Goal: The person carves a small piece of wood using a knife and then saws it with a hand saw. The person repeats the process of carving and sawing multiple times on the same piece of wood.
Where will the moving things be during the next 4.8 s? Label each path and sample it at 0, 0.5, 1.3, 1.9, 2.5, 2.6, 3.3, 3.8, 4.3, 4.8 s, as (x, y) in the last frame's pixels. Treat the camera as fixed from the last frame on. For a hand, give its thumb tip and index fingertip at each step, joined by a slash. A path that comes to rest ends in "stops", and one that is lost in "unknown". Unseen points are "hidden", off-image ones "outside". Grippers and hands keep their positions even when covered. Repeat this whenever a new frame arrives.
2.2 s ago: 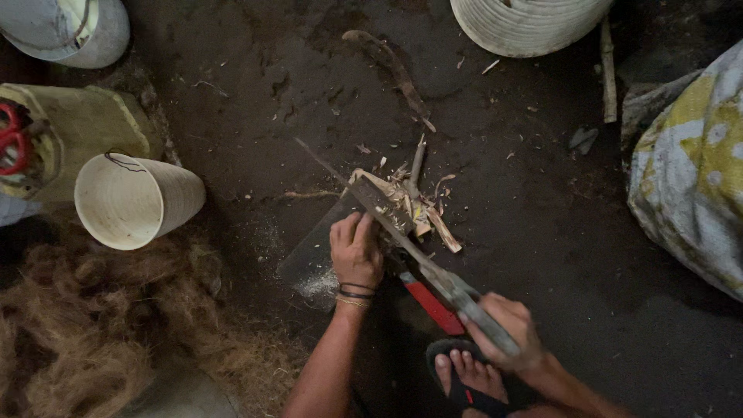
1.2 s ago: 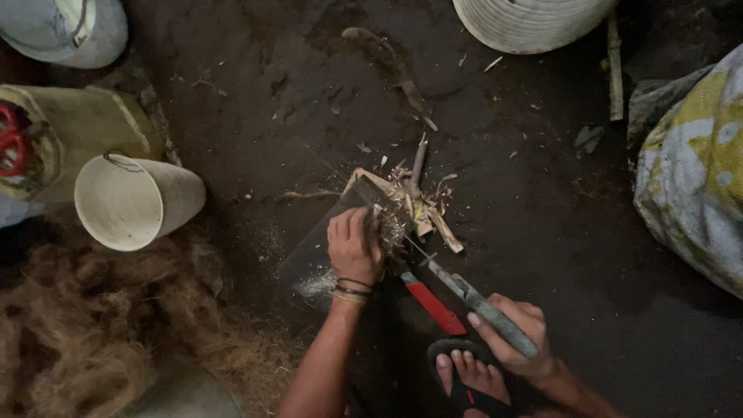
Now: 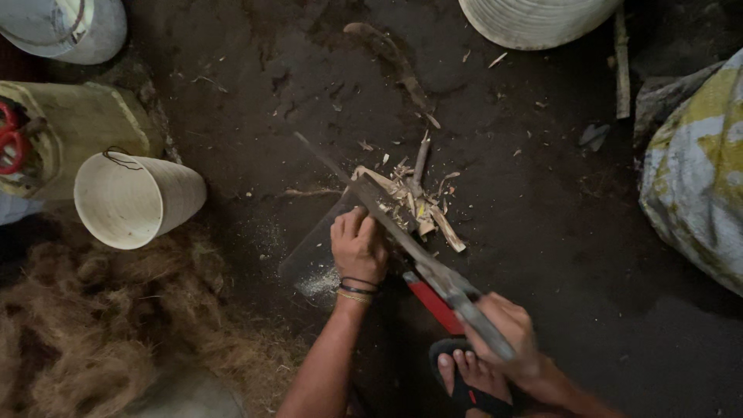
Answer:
hand saw with gray handle: (413, 250) (420, 256) (422, 258) (428, 262) (424, 262) (422, 257) (405, 241) (392, 230) stops
right hand: (461, 316)/(462, 317) (469, 322)/(471, 324) (467, 320)/(471, 323) (475, 325)/(479, 325) (474, 327)/(477, 328) (473, 331)/(475, 328) (457, 309)/(458, 308) (452, 302)/(456, 302) (445, 296)/(451, 296) (442, 296)/(446, 295)

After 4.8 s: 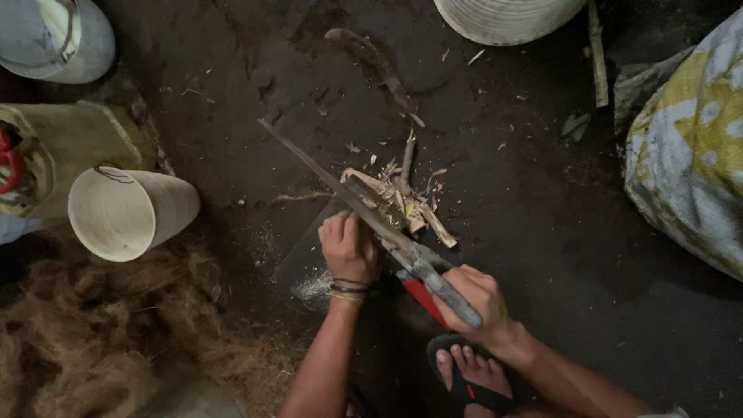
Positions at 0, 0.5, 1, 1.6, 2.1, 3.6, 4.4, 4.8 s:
hand saw with gray handle: (378, 226) (384, 227) (388, 233) (392, 234) (384, 231) (394, 237) (411, 252) (429, 264)
right hand: (435, 290)/(438, 288) (442, 286)/(445, 290) (446, 295)/(448, 292) (452, 295)/(453, 292) (442, 290)/(443, 290) (455, 299)/(454, 293) (463, 314)/(465, 314) (479, 319)/(481, 319)

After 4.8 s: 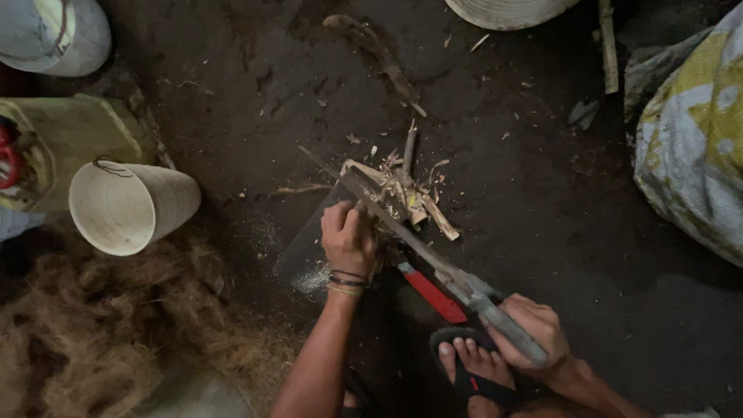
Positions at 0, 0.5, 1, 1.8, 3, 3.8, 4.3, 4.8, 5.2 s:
hand saw with gray handle: (432, 258) (392, 230) (390, 230) (414, 240) (412, 248) (387, 226) (364, 212) (422, 248) (405, 234)
right hand: (483, 314)/(485, 314) (443, 285)/(447, 282) (446, 287)/(451, 284) (473, 297)/(476, 296) (468, 307)/(473, 311) (448, 284)/(449, 282) (434, 268)/(441, 267) (485, 306)/(490, 307) (470, 294)/(476, 294)

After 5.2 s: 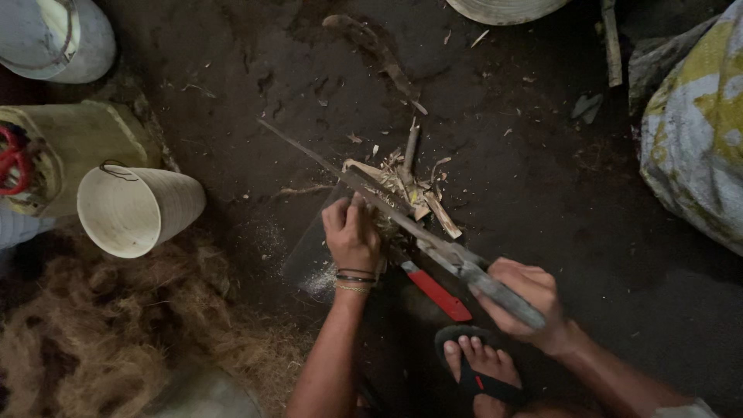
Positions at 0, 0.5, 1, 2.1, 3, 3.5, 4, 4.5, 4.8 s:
hand saw with gray handle: (411, 228) (397, 221) (398, 224) (461, 269) (391, 221) (386, 210) (457, 258) (506, 217) (510, 250)
small pale carved piece of wood: (369, 214) hidden hidden (378, 216) hidden hidden (378, 203) (406, 234) (486, 337)
left hand: (368, 206)/(359, 195) (364, 210)/(359, 198) (365, 208)/(360, 201) (371, 207)/(366, 198) (370, 212)/(366, 200) (374, 211)/(369, 201) (377, 206)/(372, 202) (405, 233)/(404, 215) (496, 337)/(490, 318)
right hand: (476, 287)/(483, 287) (459, 274)/(466, 276) (460, 279)/(466, 278) (518, 320)/(525, 318) (456, 274)/(465, 275) (454, 266)/(458, 265) (509, 310)/(515, 316) (558, 310)/(543, 276) (540, 323)/(543, 297)

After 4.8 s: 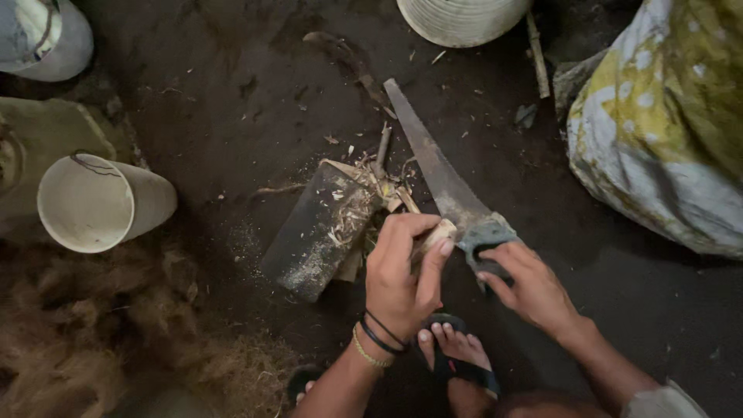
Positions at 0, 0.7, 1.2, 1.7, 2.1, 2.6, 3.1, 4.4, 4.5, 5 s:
hand saw with gray handle: (448, 188) (452, 203) (452, 203) (452, 203) (443, 200) (394, 220) (365, 216) (498, 276) (480, 218) (468, 203)
small pale carved piece of wood: (433, 239) (447, 279) (447, 268) (444, 259) (354, 206) (353, 205) (350, 203) (351, 205) (355, 204) (390, 229)
left hand: (441, 239)/(435, 222) (461, 276)/(461, 272) (434, 258)/(450, 265) (432, 262)/(442, 259) (357, 211)/(347, 200) (355, 209)/(348, 202) (348, 210)/(345, 196) (351, 209)/(344, 199) (355, 210)/(350, 202) (396, 238)/(388, 221)
right hand: (482, 280)/(482, 256) (463, 297)/(459, 274) (461, 295)/(458, 277) (471, 288)/(471, 266) (504, 288)/(493, 258) (444, 279)/(446, 270) (414, 262)/(421, 261) (540, 344)/(534, 327) (539, 317)/(533, 301) (530, 294)/(511, 263)

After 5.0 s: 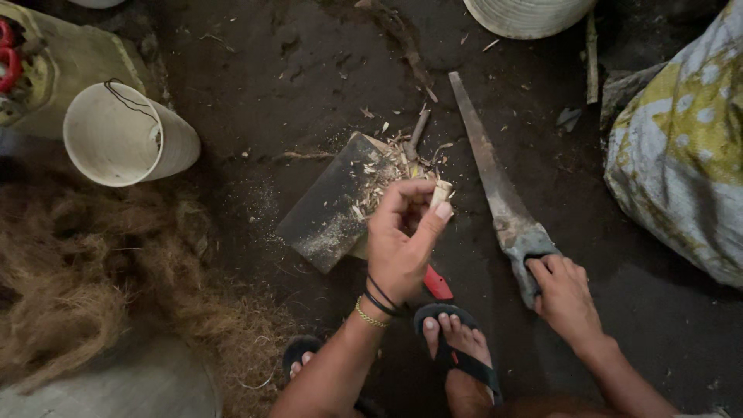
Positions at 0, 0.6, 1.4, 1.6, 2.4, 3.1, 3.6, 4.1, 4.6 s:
hand saw with gray handle: (499, 195) (502, 197) (502, 197) (502, 201) (479, 193) (404, 192) (401, 190) (410, 197) (413, 201)
small pale carved piece of wood: (439, 197) (500, 237) (489, 250) (399, 186) (382, 176) hidden hidden hidden hidden
left hand: (444, 207)/(437, 190) (481, 237)/(477, 224) (473, 259)/(483, 240) (391, 203)/(395, 180) (379, 184)/(383, 169) (377, 182)/(381, 162) stops
right hand: (542, 294)/(529, 261) (528, 270)/(526, 241) (506, 264)/(503, 239) (530, 284)/(519, 257) (489, 277)/(498, 271) (454, 260)/(462, 259) (453, 251)/(460, 250) (455, 258)/(461, 260) (461, 261)/(464, 259)

